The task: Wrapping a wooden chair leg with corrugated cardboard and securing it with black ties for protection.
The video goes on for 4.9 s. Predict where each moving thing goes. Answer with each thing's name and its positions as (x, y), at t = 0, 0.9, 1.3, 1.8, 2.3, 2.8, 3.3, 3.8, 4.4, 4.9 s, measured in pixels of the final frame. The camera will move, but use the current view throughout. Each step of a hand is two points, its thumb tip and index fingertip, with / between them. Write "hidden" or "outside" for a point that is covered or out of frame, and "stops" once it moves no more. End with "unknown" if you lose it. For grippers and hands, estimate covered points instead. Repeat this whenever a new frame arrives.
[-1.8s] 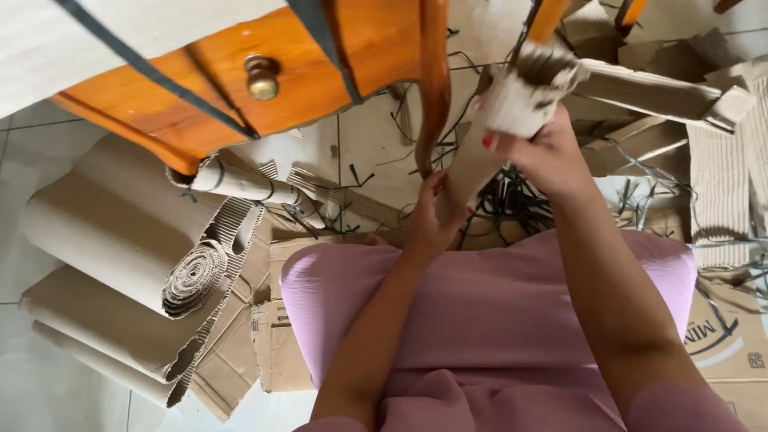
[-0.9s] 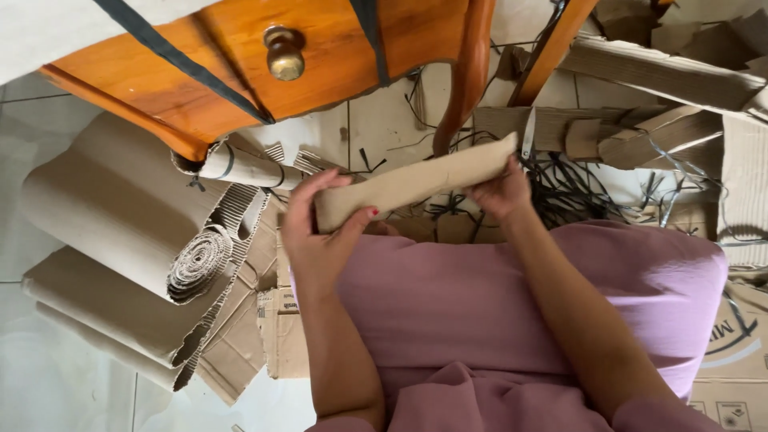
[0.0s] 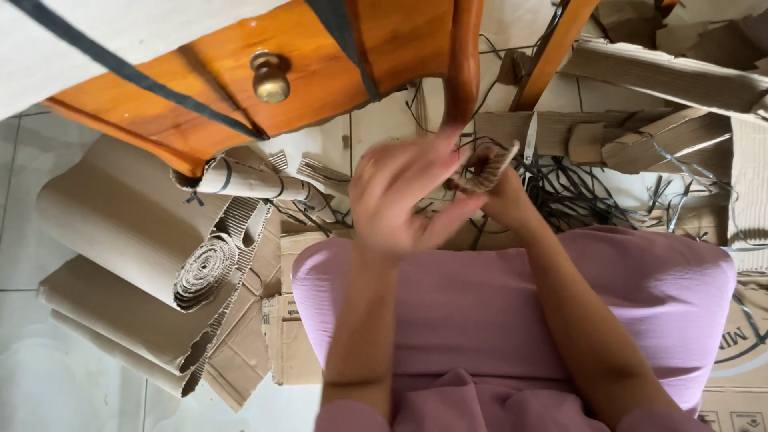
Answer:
corrugated cardboard sleeve: (478, 170) (453, 133) (454, 136) (450, 137) (451, 135) (454, 136) (456, 132) (460, 131) (465, 129) (456, 133)
black tie strip: hidden hidden hidden hidden hidden hidden (535, 118) (502, 113) (491, 125) (493, 126)
left hand: (482, 197)/(457, 156) (458, 146)/(434, 108) (452, 144)/(441, 116) (449, 148)/(441, 120) (451, 148)/(441, 120) (452, 150)/(444, 122) (449, 147)/(445, 119) (453, 148)/(447, 118) (460, 148)/(456, 118) (456, 147)/(454, 119)
right hand: (459, 189)/(462, 174) (456, 162)/(465, 139) (486, 178)/(484, 172) (493, 171)/(490, 159) (500, 151)/(495, 149) (507, 142)/(505, 135) (541, 107)/(542, 106) (503, 119)/(504, 112) (484, 129)/(473, 129) (508, 195)/(516, 200)

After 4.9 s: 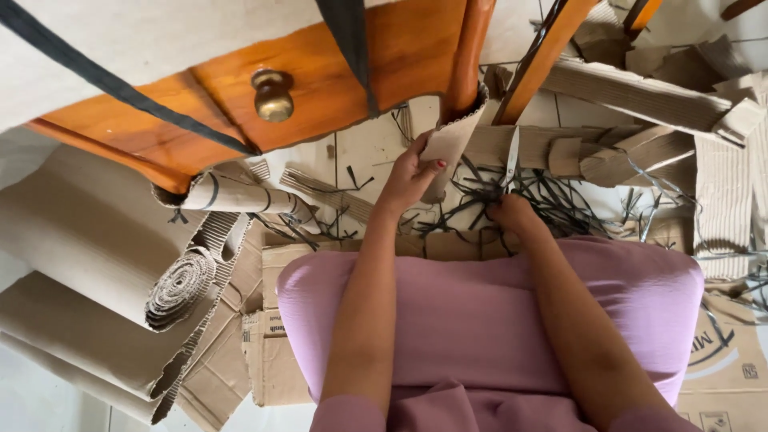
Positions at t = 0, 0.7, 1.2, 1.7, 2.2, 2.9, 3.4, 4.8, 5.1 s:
corrugated cardboard sleeve: (448, 146) (457, 143) (453, 132) (444, 144) (443, 142) (462, 103) (459, 119) stops
black tie strip: (484, 141) (484, 143) (464, 134) (435, 122) (425, 105) (473, 137) (480, 128) (475, 137) (481, 142)
left hand: (448, 161)/(445, 133) (455, 165)/(441, 121) (448, 147)/(429, 94) (443, 130)/(436, 99) (408, 113)/(418, 108) (471, 144)/(481, 162) (466, 135)/(486, 134) (476, 128)/(479, 143) (474, 132)/(484, 145)
right hand: (493, 207)/(500, 211) (488, 137)/(478, 141) (430, 142)/(464, 123) (437, 130)/(439, 105) (446, 123)/(445, 101) (445, 118)/(471, 91) (516, 141)/(508, 113) (515, 202)/(508, 199) (501, 205)/(516, 213)

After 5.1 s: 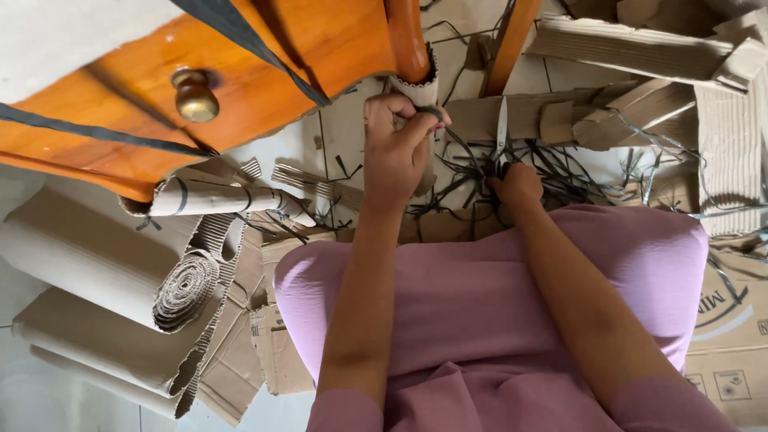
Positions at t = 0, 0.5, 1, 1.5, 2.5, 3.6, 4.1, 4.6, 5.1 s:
black tie strip: (442, 120) (447, 117) (451, 117) (452, 115) (451, 118) (432, 122) (423, 127) (436, 121) (425, 123)
black-handled scissors: (499, 151) (521, 161) (549, 268) (526, 260) (528, 202) hidden hidden (430, 204) (430, 204)
left hand: (434, 110)/(445, 122) (438, 106)/(452, 114) (441, 107)/(452, 107) (441, 103)/(457, 109) (441, 105)/(452, 117) (421, 116)/(438, 119) (406, 142)/(429, 141) (425, 123)/(436, 116) (420, 123)/(433, 109)
right hand: (494, 180)/(511, 186) (504, 186)/(494, 198) (617, 303)/(506, 317) (593, 287)/(475, 303) (557, 213)/(510, 247) (437, 114)/(442, 93) (443, 114)/(441, 112) (441, 125)/(421, 130) (444, 113)/(424, 106)

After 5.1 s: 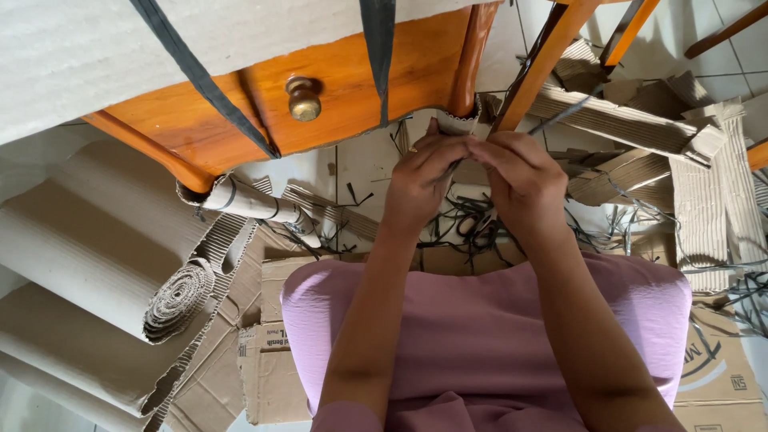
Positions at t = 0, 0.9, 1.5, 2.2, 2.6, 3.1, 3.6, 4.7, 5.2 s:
black tie strip: (466, 154) (462, 157) (460, 158) (467, 155) (463, 156) (460, 153) (443, 133) (448, 147) (446, 144)
left hand: (461, 153)/(475, 142) (461, 151)/(476, 141) (460, 148)/(476, 140) (461, 146)/(478, 142) (457, 145)/(476, 140) (462, 139)/(469, 134) (449, 131)/(444, 130) (434, 161)/(440, 159) (397, 139)/(406, 142)
right hand: (482, 147)/(469, 138) (473, 148)/(477, 144) (469, 150)/(476, 151) (525, 182)/(521, 191) (475, 154)/(490, 133) (485, 149)/(474, 148) (453, 145)/(446, 143) (450, 152)/(455, 147) (473, 150)/(474, 150)

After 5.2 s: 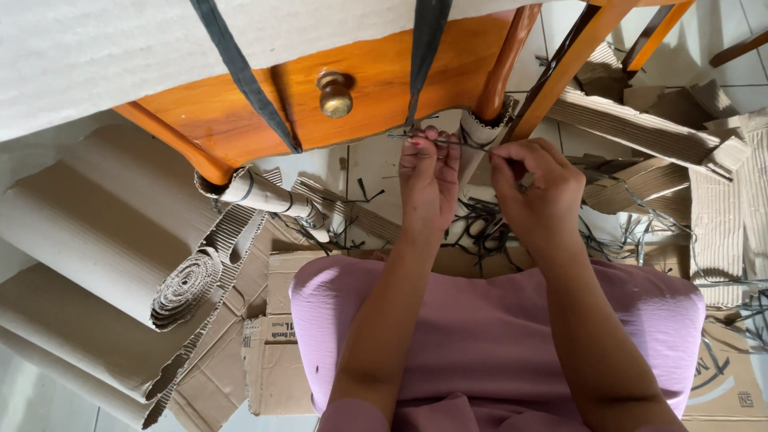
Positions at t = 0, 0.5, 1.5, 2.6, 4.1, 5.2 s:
black tie strip: (468, 145) (475, 147) (480, 143) (475, 131) (465, 128) (469, 139)
left hand: (416, 138)/(425, 141) (413, 125)/(428, 129) (480, 141)/(481, 144) (484, 145)/(482, 153) (472, 133)/(460, 107) (476, 152)/(459, 151)
right hand: (496, 153)/(497, 153) (502, 170)/(500, 191) (494, 137)/(519, 171) (495, 154)/(492, 133) (493, 153)/(478, 147) (485, 149)/(478, 153)

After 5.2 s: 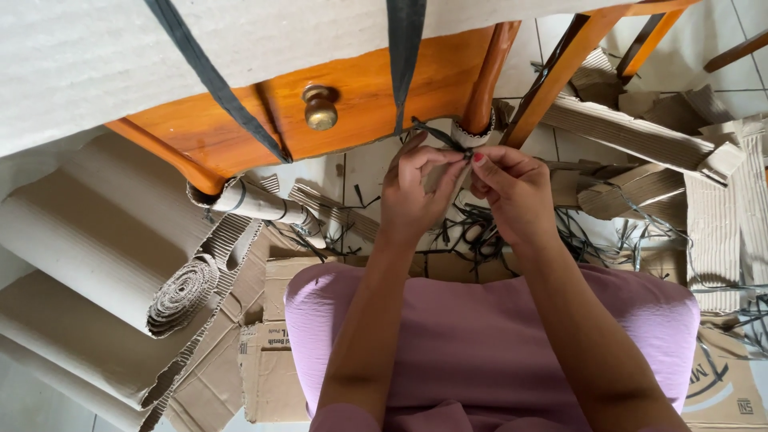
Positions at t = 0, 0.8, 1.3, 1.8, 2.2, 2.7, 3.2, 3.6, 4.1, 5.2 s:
black tie strip: (458, 146) (468, 155) (474, 151) stops
black-handled scissors: (484, 232) (484, 232) (484, 232) (484, 232) (510, 222) (511, 224) stops
black tie strip: hidden hidden hidden hidden hidden (481, 218) (503, 217) (509, 224) (482, 234) (536, 155)
left hand: (465, 159)/(448, 159) (429, 157)/(423, 176) (464, 272)/(470, 255) (453, 280)/(451, 266) (451, 281)/(448, 266) (450, 269)/(443, 254) (470, 240)/(465, 202) (504, 243)/(518, 234) (451, 213)/(466, 215) (418, 193)/(396, 165)
right hand: (474, 156)/(468, 161) (507, 152)/(509, 154) (522, 259)/(524, 253) (475, 256)/(466, 237) (477, 241)/(480, 222) (485, 219)/(483, 216) (510, 218)/(507, 215) (526, 215)/(523, 220) (506, 249)/(501, 248) (512, 140)/(508, 153)

